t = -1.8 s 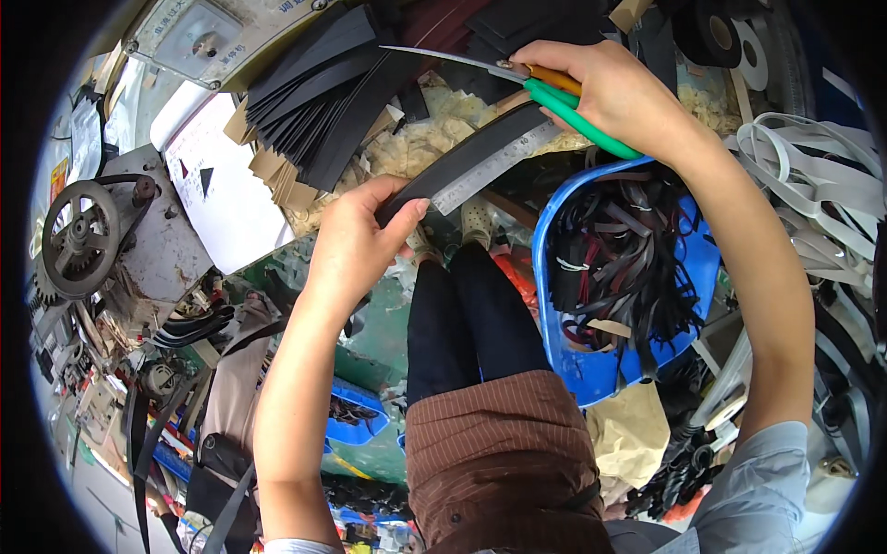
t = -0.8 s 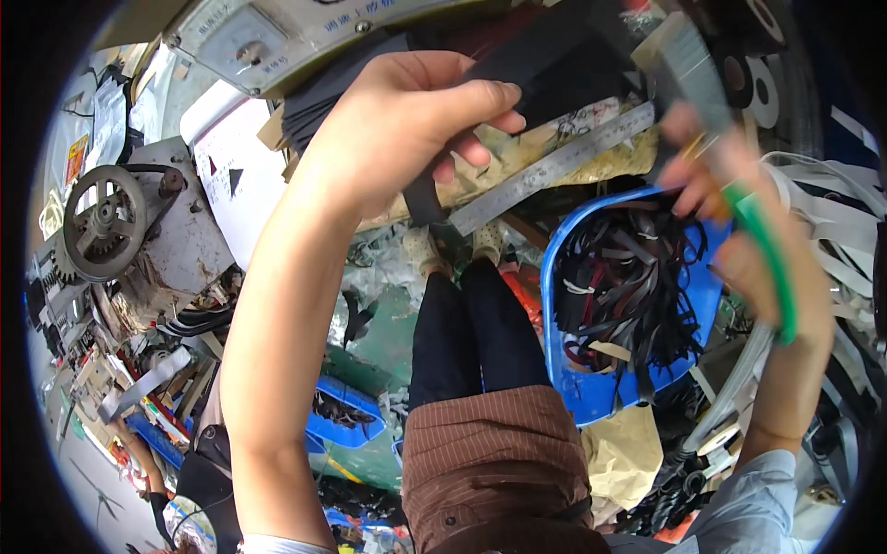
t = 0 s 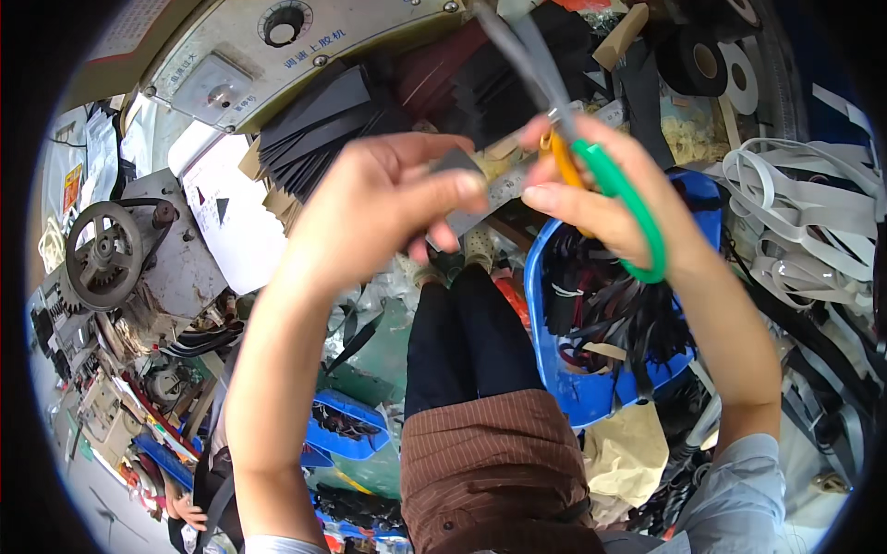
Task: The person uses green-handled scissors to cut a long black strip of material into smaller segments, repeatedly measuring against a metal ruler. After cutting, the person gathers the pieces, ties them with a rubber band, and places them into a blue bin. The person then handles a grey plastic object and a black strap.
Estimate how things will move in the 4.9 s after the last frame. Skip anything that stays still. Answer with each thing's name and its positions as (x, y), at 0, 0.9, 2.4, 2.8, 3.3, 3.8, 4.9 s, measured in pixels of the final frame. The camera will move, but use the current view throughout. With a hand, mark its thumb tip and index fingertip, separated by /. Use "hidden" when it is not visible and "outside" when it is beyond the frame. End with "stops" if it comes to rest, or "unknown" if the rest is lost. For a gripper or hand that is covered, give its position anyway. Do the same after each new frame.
green and orange handled scissors: (571, 141) (519, 133) (592, 220) (540, 162) (554, 121) (520, 134) (560, 114)
long black strip: (455, 177) (455, 200) (440, 121) (420, 150) (489, 220) (456, 200) (456, 184)
left hand: (479, 180)/(466, 154) (419, 245)/(411, 240) (474, 99)/(474, 116) (492, 103)/(485, 122) (508, 263)/(472, 139) (416, 249)/(409, 249) (432, 244)/(426, 237)
right hand: (533, 197)/(525, 152) (522, 134)/(496, 107) (586, 240)/(560, 216) (516, 187)/(528, 185) (542, 216)/(495, 135) (534, 141)/(507, 109) (563, 117)/(555, 79)

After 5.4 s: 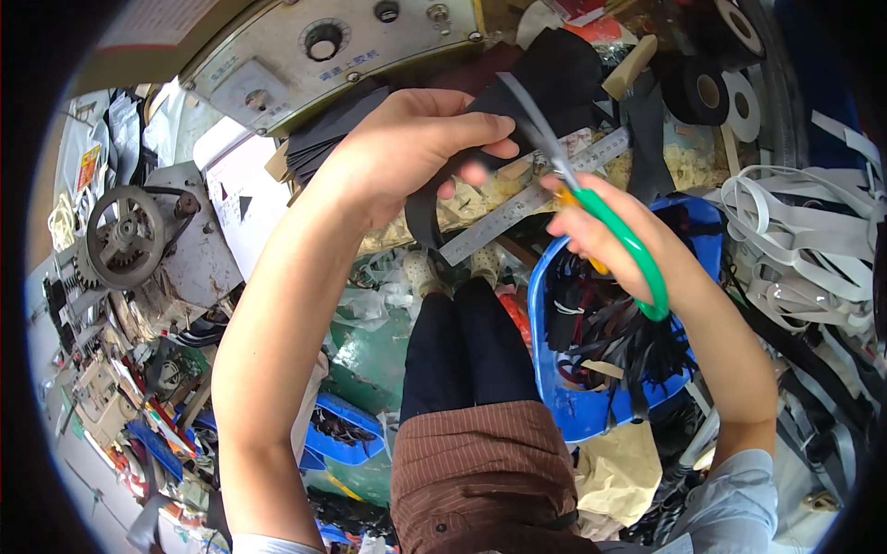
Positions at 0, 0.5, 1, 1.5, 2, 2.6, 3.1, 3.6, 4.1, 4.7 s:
green and orange handled scissors: (578, 194) (546, 184) (536, 171) (526, 158) (522, 152) (525, 156) (532, 161) (469, 303) (474, 295) (545, 330)
long black strip: (464, 138) (435, 169) (486, 271) (464, 231) (468, 218) (470, 218) (469, 218) (414, 240) (385, 294) (423, 227)
left hand: (510, 121)/(505, 134) (494, 132)/(491, 145) (513, 292)/(445, 148) (430, 273)/(426, 263) (439, 258)/(429, 246) (441, 258)/(431, 247) (440, 257)/(432, 250) (416, 262)/(422, 268) (409, 261)/(416, 269) (426, 231)/(411, 217)
right hand: (555, 240)/(556, 203) (527, 207)/(531, 201) (533, 266)/(481, 200) (545, 182)/(514, 143) (535, 159)/(513, 139) (534, 159)/(519, 141) (545, 164)/(523, 131) (452, 344)/(463, 309) (466, 309)/(469, 299) (519, 349)/(522, 329)

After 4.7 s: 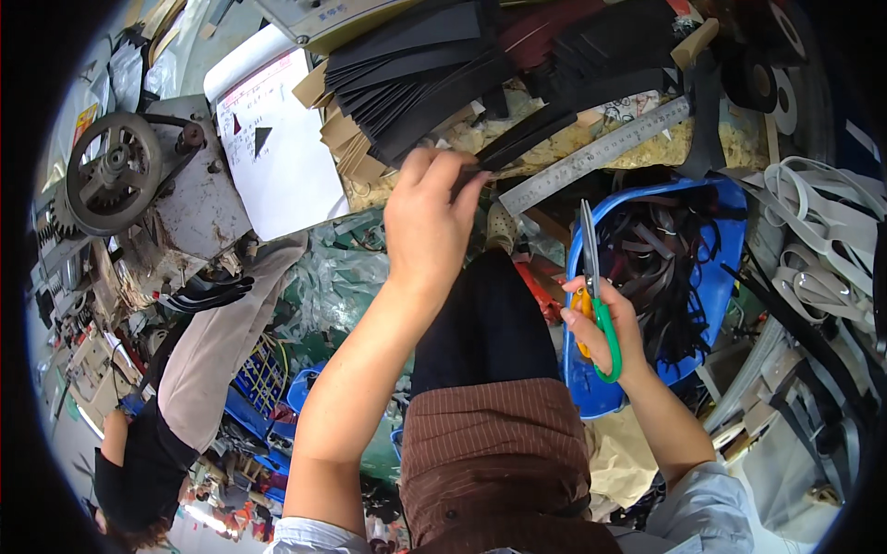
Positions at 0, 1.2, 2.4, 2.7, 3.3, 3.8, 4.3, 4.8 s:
green and orange handled scissors: (593, 295) (615, 254) (613, 109) (617, 115) (641, 287) (523, 244) (541, 193) (513, 168)
long black strip: (478, 169) (510, 288) (534, 166) (537, 164) (482, 192) (458, 199) (405, 269) (141, 352)
left hand: (480, 174)/(466, 157) (524, 302)/(508, 203) (485, 211)/(473, 199) (485, 209)/(472, 195) (484, 214)/(481, 221) (472, 201)/(475, 212) (387, 269)/(391, 276) (93, 324)/(100, 317)
right hand: (565, 314)/(568, 292) (542, 311)/(569, 202) (612, 118)/(593, 80) (617, 128)/(597, 87) (610, 310)/(613, 235) (503, 270)/(511, 252) (555, 200)/(534, 159) (537, 167)/(499, 136)

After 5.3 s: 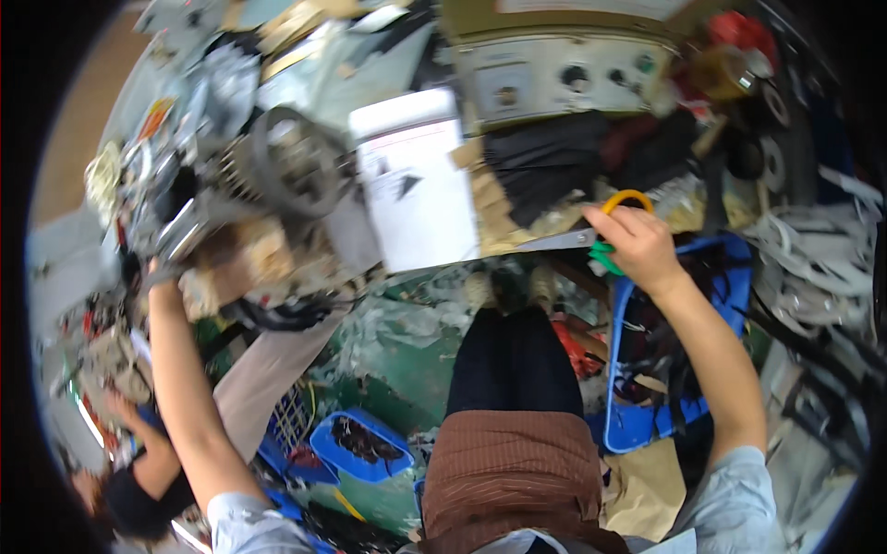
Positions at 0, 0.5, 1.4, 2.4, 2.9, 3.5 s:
green and orange handled scissors: (599, 237) (679, 356) (713, 178) stops
stack of black and tan strips: (534, 166) (534, 166) (543, 163) (547, 178) (522, 219) (448, 234)
left hand: (180, 220)/(181, 214) (194, 295)/(177, 289) (515, 181)/(514, 134) (553, 215)/(507, 171) (508, 252)/(484, 188) (449, 217)/(439, 189)
right hand: (611, 237)/(594, 214) (680, 360)/(691, 339) (660, 247)/(659, 224) (580, 202)/(547, 211) (484, 261)/(498, 197) (458, 257)/(470, 147)

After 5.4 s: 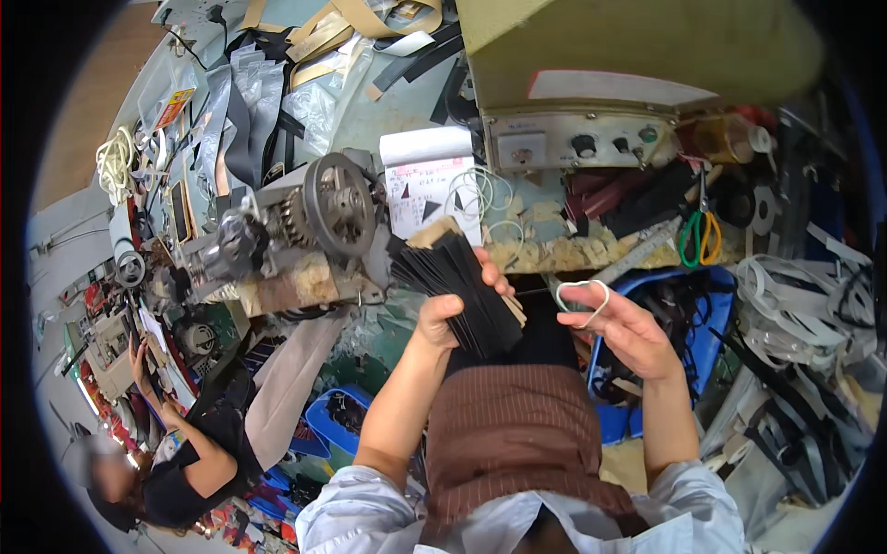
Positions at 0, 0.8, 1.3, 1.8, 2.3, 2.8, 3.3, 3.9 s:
stack of black and tan strips: (457, 288) (504, 464) (498, 406) (543, 430) (626, 420) hidden hidden hidden
stack of black and maroon strips: (626, 198) (626, 198) (626, 198) (626, 198) (626, 198) (626, 198) (630, 190) (644, 222)
white rubber band: (582, 301) (520, 452) (500, 486) (514, 405) (632, 415) hidden hidden hidden
left hand: (454, 305)/(484, 253) (502, 517)/(538, 450) (503, 429)/(502, 419) (533, 469)/(544, 440) (602, 306)/(597, 286) (619, 243)/(636, 217) (598, 211)/(585, 177) (608, 235)/(592, 197)
right hand: (606, 321)/(585, 277) (491, 512)/(525, 425) outside/(523, 523) (526, 471)/(541, 421) (648, 430)/(649, 420) (653, 235)/(637, 232) (620, 174)/(622, 194) (641, 225)/(641, 222)

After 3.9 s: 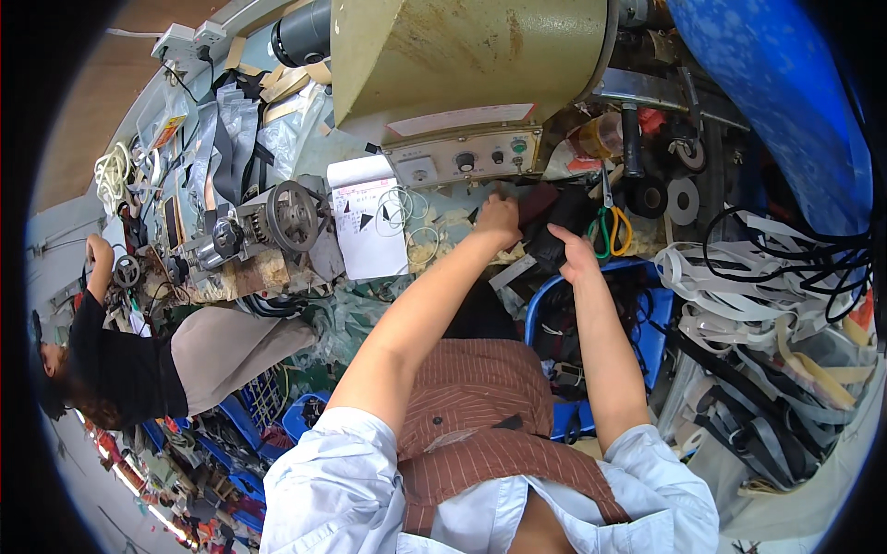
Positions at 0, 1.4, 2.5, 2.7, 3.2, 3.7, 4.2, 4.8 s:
stack of black and maroon strips: (547, 222) (415, 247) (348, 423) (346, 476) (325, 458) (422, 498) (605, 354) hidden
white rubber band: (421, 245) (421, 245) (396, 414) (369, 463) (359, 481) (448, 470) (628, 354) hidden
left hand: (523, 237)/(508, 205) (455, 281)/(444, 240) (384, 440)/(394, 382) (395, 478)/(418, 427) (364, 450)/(385, 426) (477, 479)/(496, 446) (418, 345)/(402, 313) (292, 346)/(290, 334)
right hand: (551, 225)/(558, 224) (449, 296)/(446, 220) (403, 453)/(388, 359) (381, 506)/(346, 398) (460, 549)/(413, 465) (460, 494)/(436, 430) (622, 369)/(628, 333) (349, 197)/(333, 166)

